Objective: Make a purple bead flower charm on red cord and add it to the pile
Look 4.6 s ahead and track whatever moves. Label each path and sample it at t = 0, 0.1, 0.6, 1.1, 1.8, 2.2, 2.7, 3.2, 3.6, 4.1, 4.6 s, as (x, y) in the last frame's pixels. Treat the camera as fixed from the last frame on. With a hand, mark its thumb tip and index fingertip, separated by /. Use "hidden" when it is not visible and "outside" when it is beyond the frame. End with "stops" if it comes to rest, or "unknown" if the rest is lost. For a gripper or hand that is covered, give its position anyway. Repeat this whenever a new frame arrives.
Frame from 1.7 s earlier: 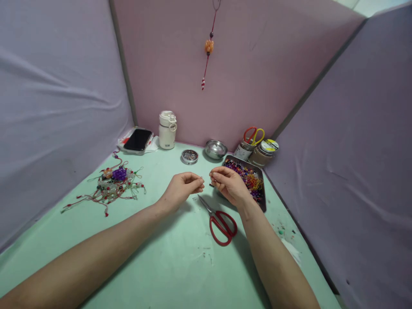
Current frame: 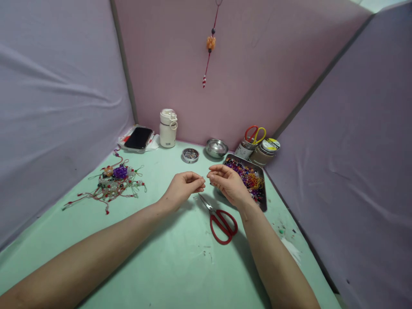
right hand: (209, 176)/(211, 169) (208, 177)/(210, 169) (208, 175)/(206, 174) (207, 175)/(206, 179) (208, 175)/(207, 179) (208, 174)/(207, 178) (215, 170)/(213, 173) (232, 181)/(229, 183) (228, 184)/(227, 186) (230, 182)/(228, 183) (218, 173)/(216, 172)

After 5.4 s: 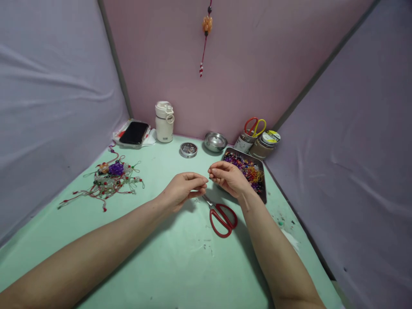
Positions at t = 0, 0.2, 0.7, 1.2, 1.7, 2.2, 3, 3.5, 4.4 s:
clear beading thread with small pale beads: (207, 180) (207, 180) (207, 180) (207, 180) (206, 178) (205, 174) stops
small pale bead: hidden hidden hidden hidden hidden hidden hidden (221, 169) (211, 171)
left hand: (209, 179)/(207, 183) (210, 179)/(207, 183) (210, 178)/(207, 182) (209, 178)/(207, 183) (209, 179)/(207, 181) (205, 173)/(203, 174) stops
right hand: (212, 171)/(212, 168) (211, 171)/(211, 169) (211, 172)/(211, 168) (210, 173)/(210, 169) (210, 176)/(210, 168) (236, 174)/(233, 176) (229, 182)/(227, 183) (225, 173)/(220, 173) (213, 170)/(213, 167)

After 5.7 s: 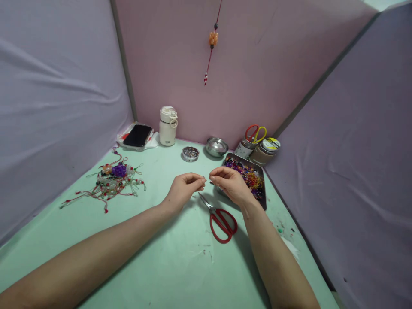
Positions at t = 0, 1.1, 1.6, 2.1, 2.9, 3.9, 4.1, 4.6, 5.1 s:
clear beading thread with small pale beads: (205, 179) (205, 179) (208, 179) (210, 180) (210, 199) (203, 206) (206, 206) (200, 199) (204, 203)
left hand: (209, 179)/(206, 181) (208, 180)/(207, 182) (208, 183)/(209, 180) (210, 182)/(211, 183) (211, 203)/(213, 203) (203, 208)/(206, 203) (203, 208)/(205, 204) (193, 197)/(196, 192) (199, 203)/(202, 199)
right hand: (211, 178)/(211, 175) (207, 176)/(205, 178) (208, 175)/(207, 179) (211, 174)/(210, 178) (219, 174)/(220, 178) (207, 206)/(206, 208) (238, 191)/(236, 190) (209, 207)/(206, 210) (212, 200)/(208, 200)

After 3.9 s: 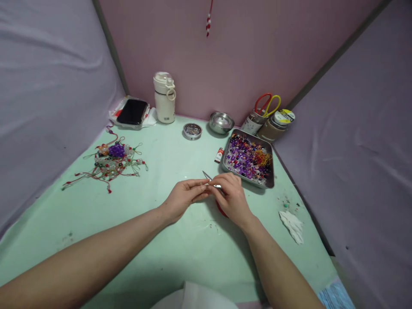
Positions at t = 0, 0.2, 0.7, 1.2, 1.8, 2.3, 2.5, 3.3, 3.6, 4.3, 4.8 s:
clear beading thread with small pale beads: (208, 185) (211, 185) (204, 178) (209, 182) (202, 177) (200, 176) (199, 176) (198, 182) (204, 190) (205, 188) (199, 187)
left hand: (208, 186)/(211, 182) (208, 186)/(210, 182) (197, 175)/(200, 171) (203, 182)/(206, 178) (193, 171)/(198, 170) (191, 167)/(197, 166) (190, 165)/(195, 164) (193, 169)/(197, 165) (201, 179)/(200, 172) (200, 177)/(198, 175) (188, 166)/(188, 163)
right hand: (212, 185)/(211, 186) (245, 168)/(243, 168) (214, 185)/(211, 189) (217, 179)/(213, 178) (212, 183)/(207, 184) (213, 183)/(208, 183) (213, 183)/(208, 183) (216, 181)/(211, 181) (215, 182)/(213, 178) (211, 187)/(208, 188) (206, 189)/(205, 191)

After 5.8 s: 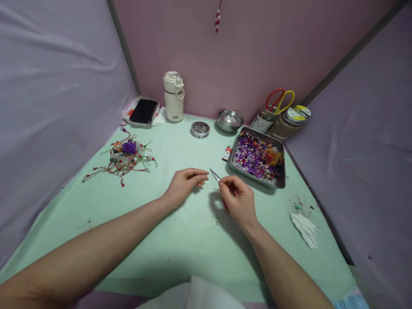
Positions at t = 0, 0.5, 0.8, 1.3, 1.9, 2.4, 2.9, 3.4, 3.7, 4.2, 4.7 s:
clear beading thread with small pale beads: (216, 187) (217, 189) (217, 189) (217, 189) (216, 189) (213, 183) (212, 187) (203, 187) (207, 186) (207, 185) (213, 185)
left hand: (208, 176)/(209, 174) (207, 176)/(208, 174) (207, 176)/(208, 174) (207, 177)/(209, 174) (208, 182)/(212, 179) (209, 184)/(213, 182) (209, 182)/(212, 179) (205, 175)/(206, 178) (205, 173)/(202, 175) (205, 171)/(198, 174) (211, 180)/(209, 176)
right hand: (222, 183)/(221, 187) (224, 182)/(223, 186) (224, 182)/(222, 186) (223, 183)/(221, 186) (220, 185)/(220, 189) (215, 184)/(214, 183) (220, 182)/(218, 186) (224, 179)/(225, 184) (227, 177)/(229, 184) (229, 176)/(235, 182) (219, 181)/(223, 178)

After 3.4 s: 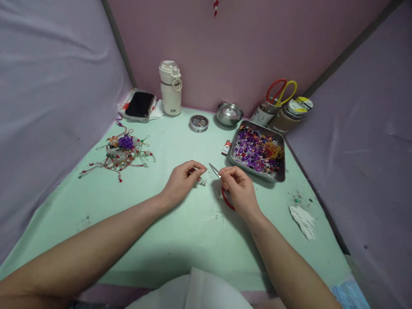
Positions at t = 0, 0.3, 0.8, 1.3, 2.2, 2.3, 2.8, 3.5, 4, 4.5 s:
clear beading thread with small pale beads: (202, 181) (206, 180) (206, 179) (212, 180) (214, 180) (214, 179) (214, 180) (213, 176) (207, 181) (204, 184)
left hand: (204, 170)/(205, 172) (203, 167)/(201, 170) (203, 165)/(197, 168) (210, 174)/(208, 170) (216, 179)/(212, 182) (215, 179)/(212, 182) (216, 181)/(215, 183) (213, 176)/(214, 178) (210, 174)/(211, 178) (197, 157)/(197, 159)
right hand: (224, 173)/(224, 178) (226, 171)/(228, 178) (229, 170)/(234, 176) (218, 175)/(222, 173) (215, 176)/(218, 179) (215, 176)/(217, 179) (214, 176)/(217, 179) (212, 181)/(212, 178) (207, 186)/(206, 188) (203, 188)/(205, 183)

